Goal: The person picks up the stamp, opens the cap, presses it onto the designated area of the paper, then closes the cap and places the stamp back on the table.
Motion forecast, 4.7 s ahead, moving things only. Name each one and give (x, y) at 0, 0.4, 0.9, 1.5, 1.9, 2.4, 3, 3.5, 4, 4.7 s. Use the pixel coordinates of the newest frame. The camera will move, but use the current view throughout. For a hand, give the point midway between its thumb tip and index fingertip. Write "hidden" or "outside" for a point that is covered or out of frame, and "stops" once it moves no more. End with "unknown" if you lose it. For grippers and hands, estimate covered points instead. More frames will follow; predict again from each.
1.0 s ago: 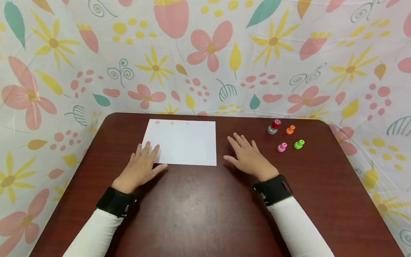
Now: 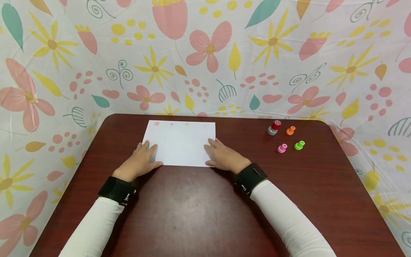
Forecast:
white sheet of paper: (180, 143) (182, 143) (186, 144) (193, 145) (199, 144) (206, 145) (214, 145) (222, 146) (226, 146) (228, 147)
left hand: (165, 154) (167, 154) (171, 155) (178, 156) (184, 157) (191, 157) (200, 157) (208, 158) (212, 158) (212, 158)
right hand: (212, 154) (212, 155) (217, 157) (223, 158) (229, 159) (236, 159) (246, 159) (253, 160) (257, 160) (260, 157)

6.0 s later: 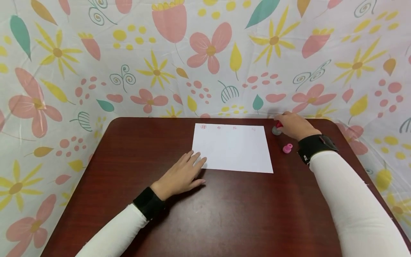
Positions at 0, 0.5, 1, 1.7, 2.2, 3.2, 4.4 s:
red and gray stamp: (278, 126) (277, 126) (274, 117) (251, 127) (241, 133) (230, 138) (230, 139)
gray stamp cap: (276, 131) (276, 131) (269, 122) (243, 128) (231, 133) (217, 138) (214, 139)
left hand: (212, 170) (211, 167) (210, 155) (218, 142) (225, 136) (228, 137) (227, 139)
right hand: (283, 126) (283, 126) (279, 118) (259, 129) (248, 135) (236, 140) (236, 141)

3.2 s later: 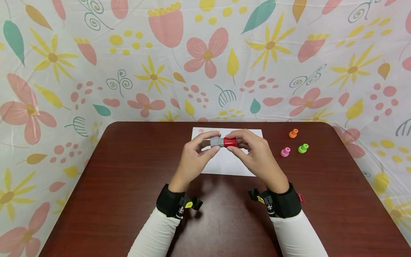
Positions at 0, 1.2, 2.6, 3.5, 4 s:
red and gray stamp: (227, 142) (227, 143) (226, 137) (208, 130) (202, 132)
gray stamp cap: (214, 142) (212, 143) (187, 133) (178, 131) (174, 130)
left hand: (226, 141) (224, 143) (197, 133) (189, 130) (185, 128)
right hand: (233, 144) (233, 146) (232, 140) (211, 130) (206, 131)

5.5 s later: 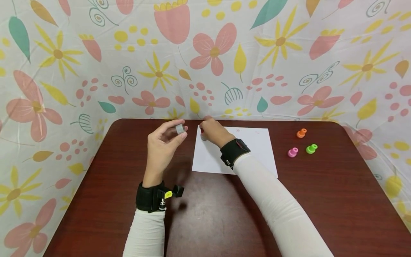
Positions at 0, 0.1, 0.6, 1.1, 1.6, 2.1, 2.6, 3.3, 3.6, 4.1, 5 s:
red and gray stamp: (203, 133) (203, 133) (203, 133) (203, 134) (203, 134) (203, 134) (203, 133) (207, 125) (214, 123) (219, 132) (218, 137)
gray stamp cap: (180, 128) (180, 129) (180, 129) (183, 130) (180, 129) (180, 130) (177, 129) (177, 129) (179, 129) (189, 132) (200, 136)
left hand: (190, 127) (191, 128) (191, 128) (193, 129) (190, 128) (190, 128) (187, 127) (188, 127) (190, 128) (200, 131) (211, 135)
right hand: (210, 134) (210, 134) (210, 135) (210, 133) (210, 135) (209, 134) (209, 134) (211, 125) (219, 122) (225, 132) (224, 138)

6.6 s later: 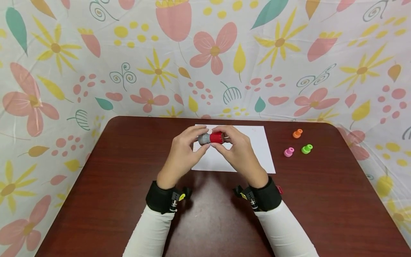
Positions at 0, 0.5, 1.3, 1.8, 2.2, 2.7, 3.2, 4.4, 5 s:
red and gray stamp: (215, 138) (212, 138) (168, 128) (160, 125) stops
gray stamp cap: (202, 139) (204, 141) (172, 133) (163, 130) (161, 131) stops
left hand: (217, 139) (214, 138) (178, 130) (168, 127) (166, 126) (164, 126) (166, 123) (196, 155) (200, 163)
right hand: (218, 139) (216, 139) (244, 134) (258, 136) (266, 136) (283, 127) (300, 124) (302, 134) (303, 134)

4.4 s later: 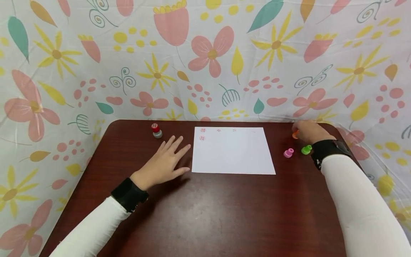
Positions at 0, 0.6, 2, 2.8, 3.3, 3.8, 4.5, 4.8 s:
orange stamp: (295, 134) (296, 134) (262, 127) (238, 139) (233, 142) (231, 144) (229, 144) (235, 142)
orange stamp cap: (295, 136) (295, 137) (256, 128) (231, 138) (226, 140) (223, 143) (220, 142) (212, 137)
left hand: (195, 157) (200, 165) (214, 139) (232, 138) (233, 141) (232, 143) (229, 142) (221, 137)
right hand: (301, 135) (303, 135) (267, 129) (243, 141) (238, 144) (234, 147) (234, 146) (237, 143)

